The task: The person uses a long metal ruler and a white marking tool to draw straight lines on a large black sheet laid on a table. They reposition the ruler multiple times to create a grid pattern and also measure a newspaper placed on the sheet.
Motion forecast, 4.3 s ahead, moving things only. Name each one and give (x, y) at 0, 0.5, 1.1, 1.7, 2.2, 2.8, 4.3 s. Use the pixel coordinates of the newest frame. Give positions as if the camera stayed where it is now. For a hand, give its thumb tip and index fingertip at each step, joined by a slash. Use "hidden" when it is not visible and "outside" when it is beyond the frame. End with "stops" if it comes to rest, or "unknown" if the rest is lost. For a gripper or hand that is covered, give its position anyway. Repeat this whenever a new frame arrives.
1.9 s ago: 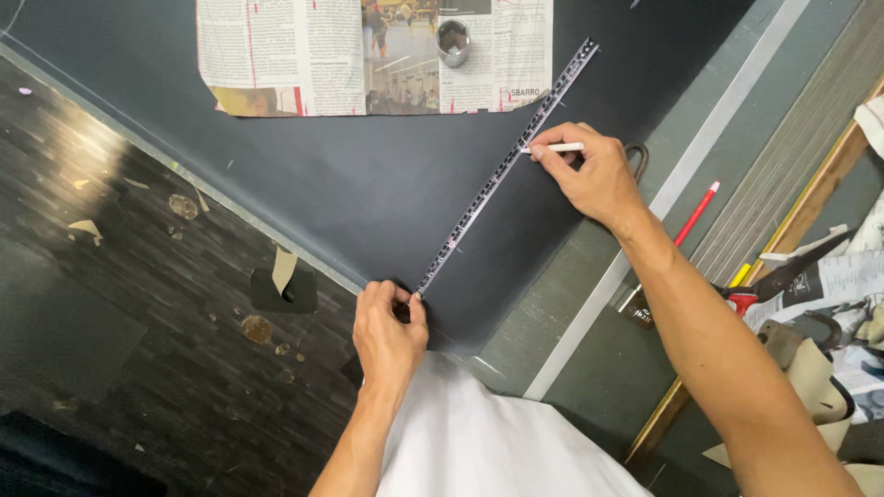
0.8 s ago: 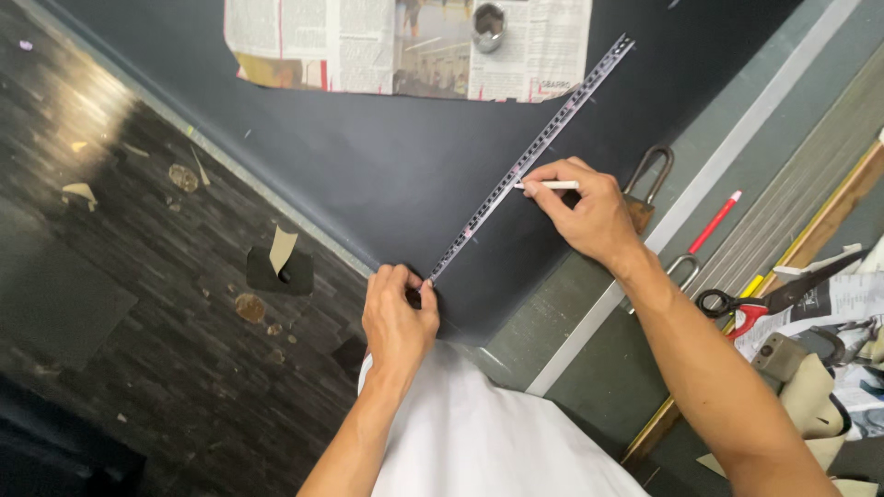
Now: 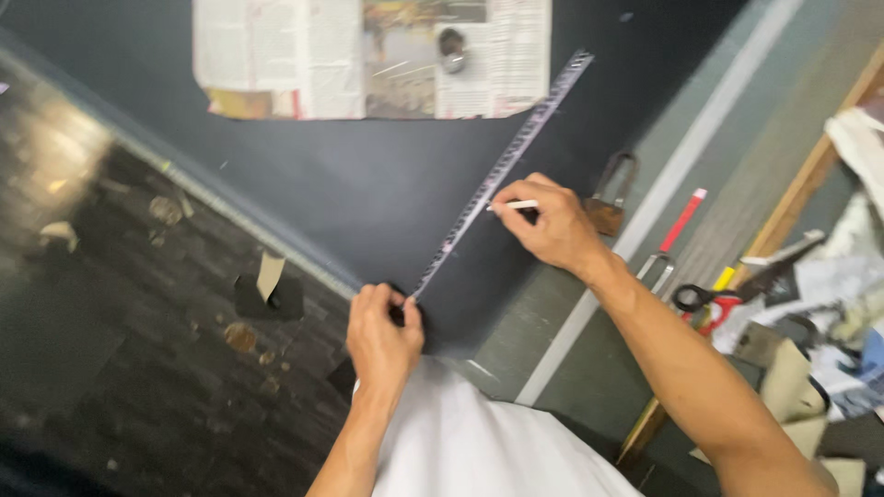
black and white tape measure: (495, 182) (496, 184) (495, 162) (497, 158) (504, 153) (510, 174) (178, 43)
white marking pen: (514, 204) (540, 184) (619, 158) (608, 159) (594, 84) (608, 98) (587, 181)
left hand: (411, 301)/(400, 307) (418, 296)/(406, 305) (417, 281)/(404, 290) (418, 275)/(406, 281) (421, 274)/(407, 277) (425, 287)/(408, 295) (95, 49)/(90, 38)
right hand: (499, 210)/(500, 205) (531, 181)/(521, 174) (605, 153)/(589, 143) (592, 153)/(581, 144) (582, 96)/(568, 69) (589, 108)/(584, 81) (557, 184)/(564, 169)

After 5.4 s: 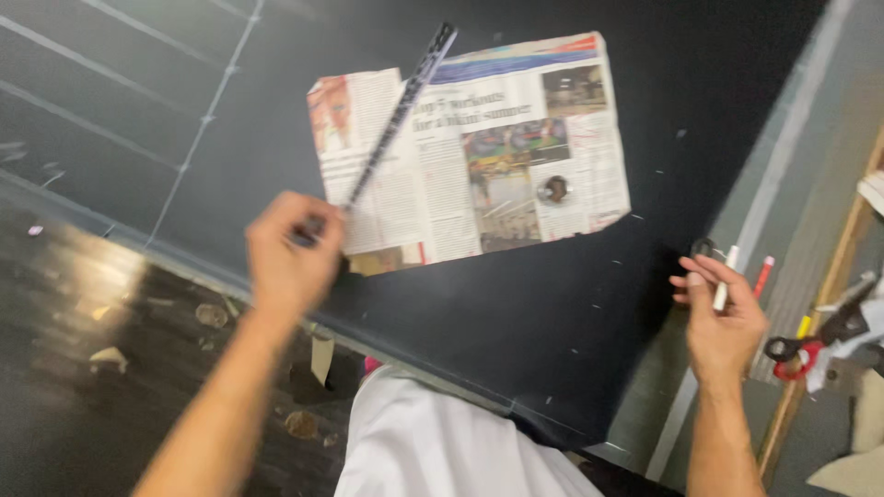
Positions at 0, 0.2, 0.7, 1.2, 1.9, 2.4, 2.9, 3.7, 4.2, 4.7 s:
black and white tape measure: (391, 127) (608, 203) (650, 196) (660, 192) (661, 194) (665, 190) (664, 193) (658, 189) (661, 185) (647, 215)
white marking pen: (725, 277) (742, 284) (808, 231) (725, 123) (728, 131) (742, 122) (734, 126) (725, 121) (733, 112) (776, 158)
left hand: (344, 222)/(338, 221) (537, 271)/(533, 270) (603, 251)/(598, 252) (620, 259)/(616, 259) (624, 261)/(617, 260) (626, 261)/(620, 259) (628, 261)/(620, 260) (625, 259)/(618, 260) (625, 255)/(617, 254) (591, 292)/(581, 294)
right hand: (697, 278)/(702, 260) (712, 277)/(716, 258) (774, 234)/(773, 214) (675, 166)/(701, 139) (672, 169)/(702, 132) (738, 116)/(721, 117) (730, 122)/(715, 125) (720, 119)/(707, 123) (726, 111)/(715, 113) (772, 155)/(758, 159)

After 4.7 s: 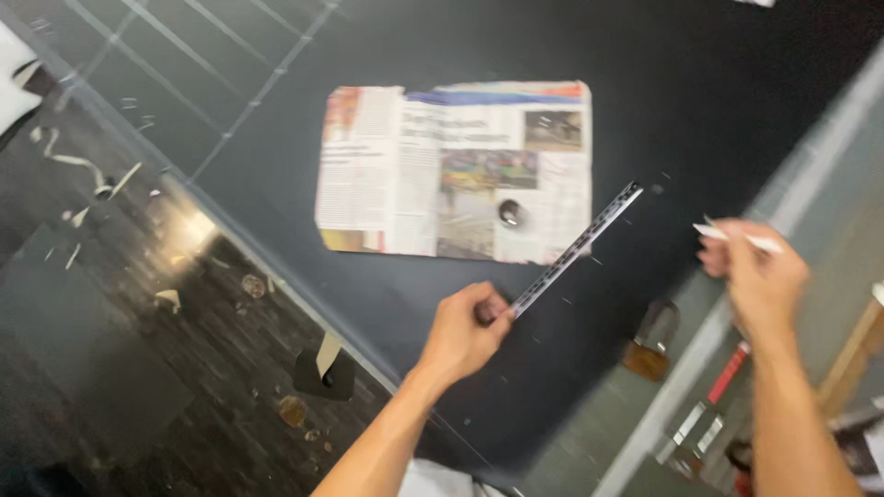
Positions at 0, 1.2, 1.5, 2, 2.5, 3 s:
black and white tape measure: (570, 254) (349, 17) (348, 15) (345, 2) (343, 3) (338, 7)
white marking pen: (739, 237) (627, 154) (585, 91) outside outside outside
left hand: (502, 312)/(494, 311) (316, 69)/(309, 72) (314, 69)/(306, 70) (309, 61)/(298, 62) (306, 58)/(297, 59) (302, 58)/(290, 58)
right hand: (734, 233)/(723, 235) (621, 144)/(616, 155) (578, 81)/(573, 95) outside outside outside

